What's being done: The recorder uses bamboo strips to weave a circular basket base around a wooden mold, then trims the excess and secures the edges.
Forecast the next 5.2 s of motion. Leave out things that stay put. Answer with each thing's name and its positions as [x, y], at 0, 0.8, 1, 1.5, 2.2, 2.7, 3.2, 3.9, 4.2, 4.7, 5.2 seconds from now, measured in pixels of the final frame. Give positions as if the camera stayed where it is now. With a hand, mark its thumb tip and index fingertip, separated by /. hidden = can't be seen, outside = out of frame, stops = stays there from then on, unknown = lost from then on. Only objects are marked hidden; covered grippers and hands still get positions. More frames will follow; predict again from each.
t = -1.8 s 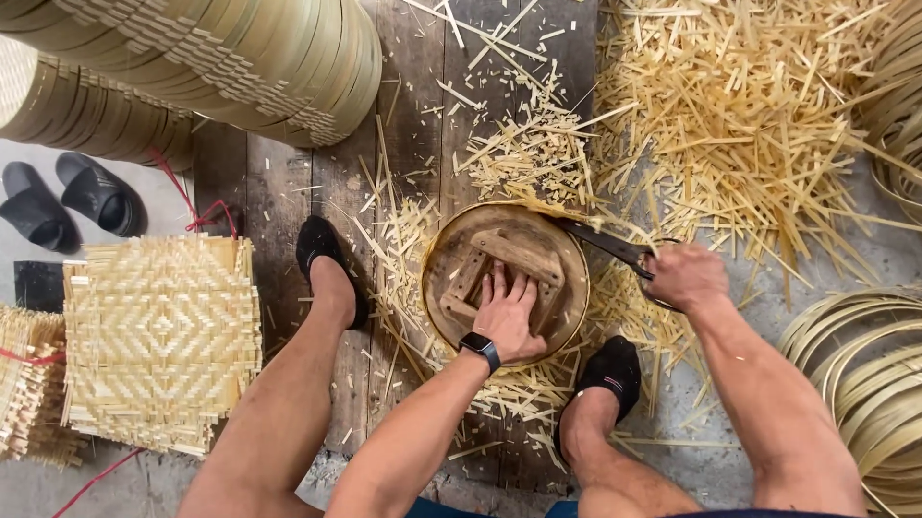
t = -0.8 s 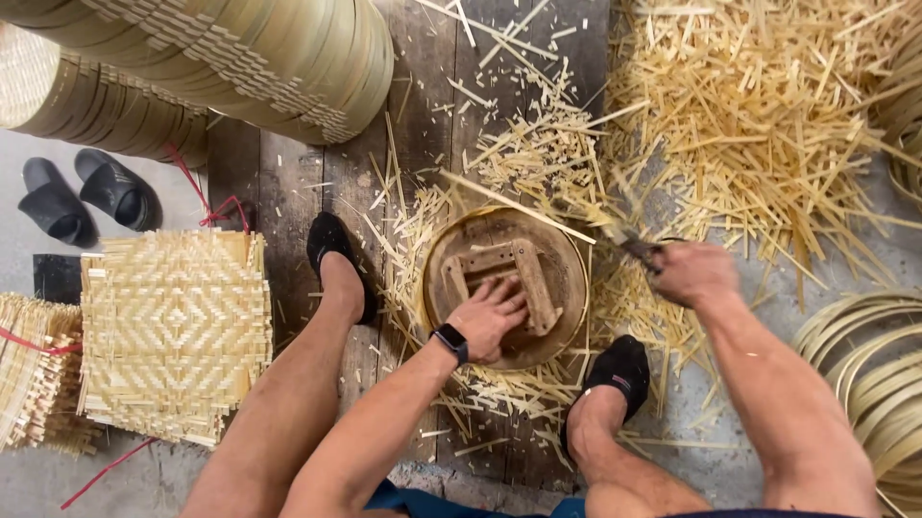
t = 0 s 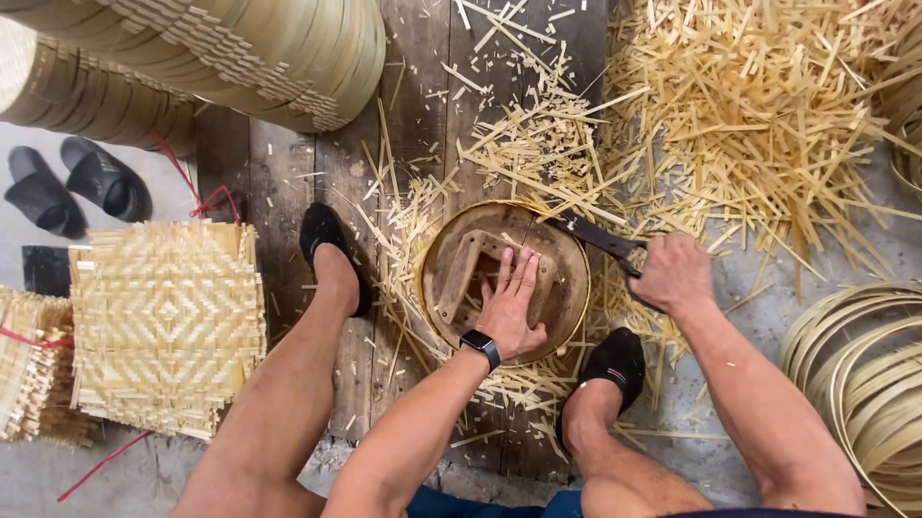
black metal scissors: [612, 245] [604, 236] [604, 247] [615, 242] [576, 232] [582, 230] [580, 228] [589, 233] [627, 236] [684, 256] [684, 256]
round wooden mold: [506, 282] [501, 284] [495, 290] [495, 281] [493, 281] [499, 281] [504, 282] [499, 286] [499, 288] [507, 322] [507, 322]
round woven bamboo tray: [506, 282] [503, 282] [497, 288] [497, 279] [494, 280] [500, 281] [504, 282] [500, 286] [500, 287] [507, 319] [499, 314]
left hand: [536, 330]/[531, 255] [513, 345]/[539, 273] [554, 320]/[502, 251] [556, 287]/[497, 251] [538, 324]/[503, 258] [522, 343]/[518, 269] [496, 349]/[529, 285] [481, 329]/[521, 311] [478, 332]/[516, 318] [562, 226]/[551, 224] [567, 247]/[551, 241]
right hand: [624, 263]/[657, 255] [628, 253]/[643, 253] [624, 283]/[645, 262] [630, 270]/[654, 253] [606, 259]/[630, 247] [612, 259]/[635, 248] [611, 261]/[637, 241] [623, 258]/[644, 252] [658, 255]/[675, 271] [617, 301]/[639, 294] [581, 302]/[588, 299]

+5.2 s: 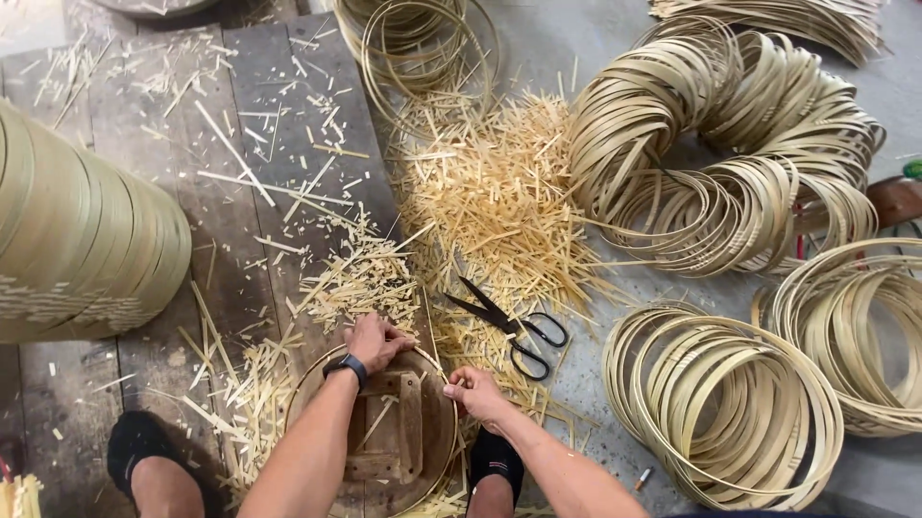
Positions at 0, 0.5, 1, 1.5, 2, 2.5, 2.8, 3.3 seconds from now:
round wooden mold: [377, 429] [391, 399] [364, 425] [369, 387] [359, 386] [354, 382] [416, 422] [383, 420]
round woven bamboo tray: [375, 429] [390, 400] [371, 424] [378, 384] [371, 382] [374, 348] [292, 339] [329, 376]
left hand: [413, 343]/[400, 344] [335, 350]/[329, 346] [289, 452]/[286, 459] [350, 471]/[336, 468] [351, 459]/[338, 466] [320, 428]/[312, 386] [203, 395]/[219, 367] [211, 357]/[229, 369]
right hand: [443, 386]/[448, 382] [580, 291]/[575, 297] [448, 429]/[453, 419] [447, 390]/[450, 386] [433, 382]/[442, 371] [409, 344]/[399, 328] [500, 389]/[462, 362] [449, 398]/[432, 393]

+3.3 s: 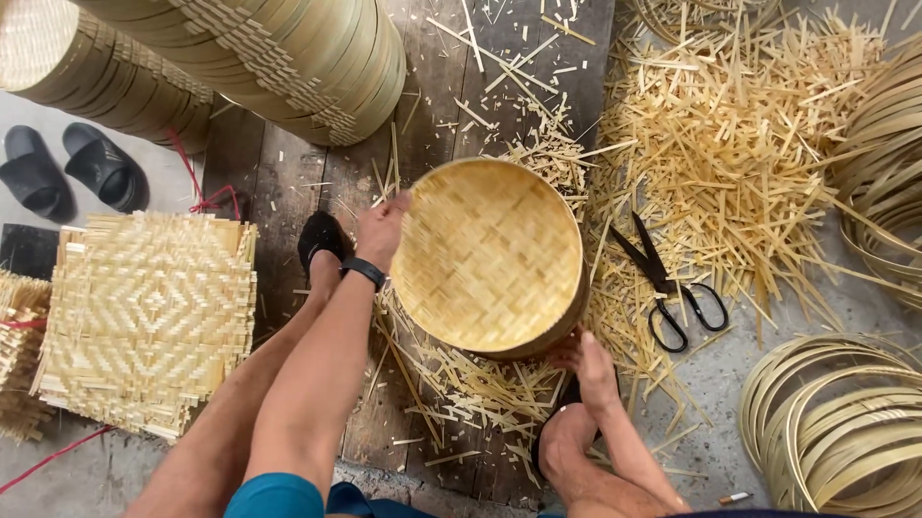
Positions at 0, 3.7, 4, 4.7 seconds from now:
round wooden mold: [540, 324] [485, 309] stops
round woven bamboo tray: [487, 255] outside outside hidden
tall stack of bamboo trays: [274, 60] [274, 60] [274, 60] [141, 78]
left hand: [401, 191]/[407, 208] outside [284, 138]/[230, 71] [343, 197]/[247, 194]

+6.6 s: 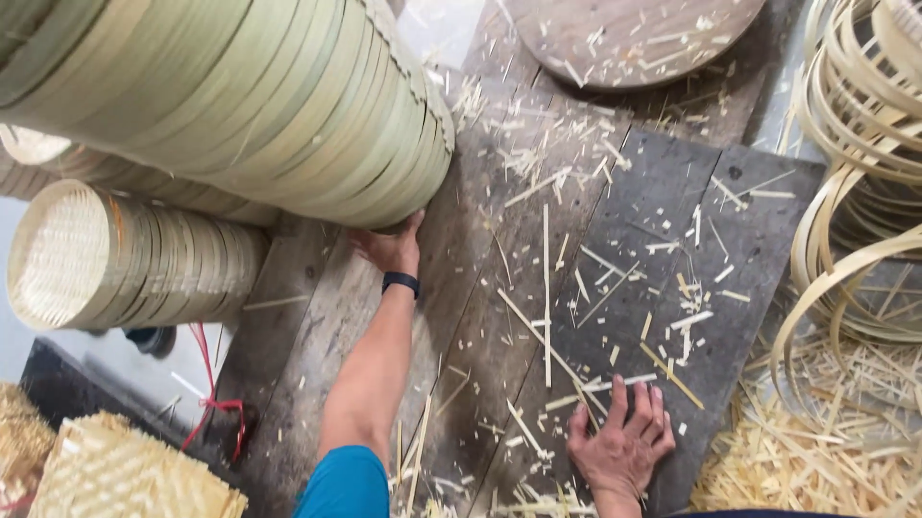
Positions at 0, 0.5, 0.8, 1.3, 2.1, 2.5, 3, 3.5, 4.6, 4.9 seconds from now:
tall stack of bamboo trays: [245, 101] [297, 94] [355, 116] [355, 116] hidden hidden hidden hidden hidden hidden
left hand: [421, 207]/[342, 224] [450, 150]/[376, 183] [490, 310]/[460, 259] outside outside outside outside outside outside outside
right hand: [584, 399]/[620, 372] [588, 400]/[626, 374] [598, 398]/[634, 369] outside outside outside outside outside outside outside

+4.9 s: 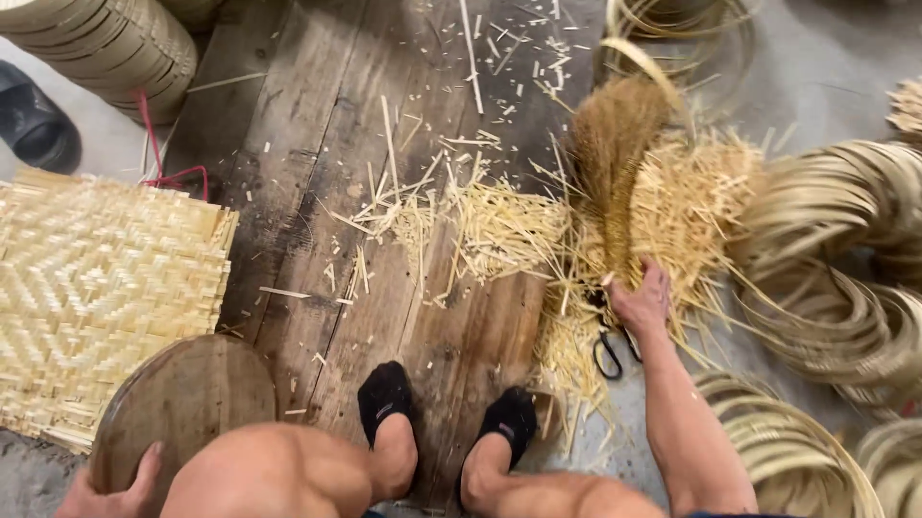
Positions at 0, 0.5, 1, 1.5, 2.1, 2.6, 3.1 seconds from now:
round wooden mold: [184, 417] [199, 414] [213, 421] [210, 418] [208, 422] [216, 418] [211, 432]
straw hand broom: [617, 180] [701, 179] [776, 214] [494, 251] [662, 164] [530, 356] [420, 326]
left hand: [158, 462]/[152, 447] [186, 445]/[147, 479] [188, 433]/[154, 458] [188, 431]/[155, 454] [191, 432]/[160, 458] [200, 429]/[163, 461] [192, 439]/[161, 469]
right hand: [612, 279]/[647, 256] [727, 239]/[729, 245] [848, 282]/[837, 276] [611, 356]/[596, 282] [743, 243]/[709, 191] [639, 384]/[602, 348] [536, 373]/[513, 323]

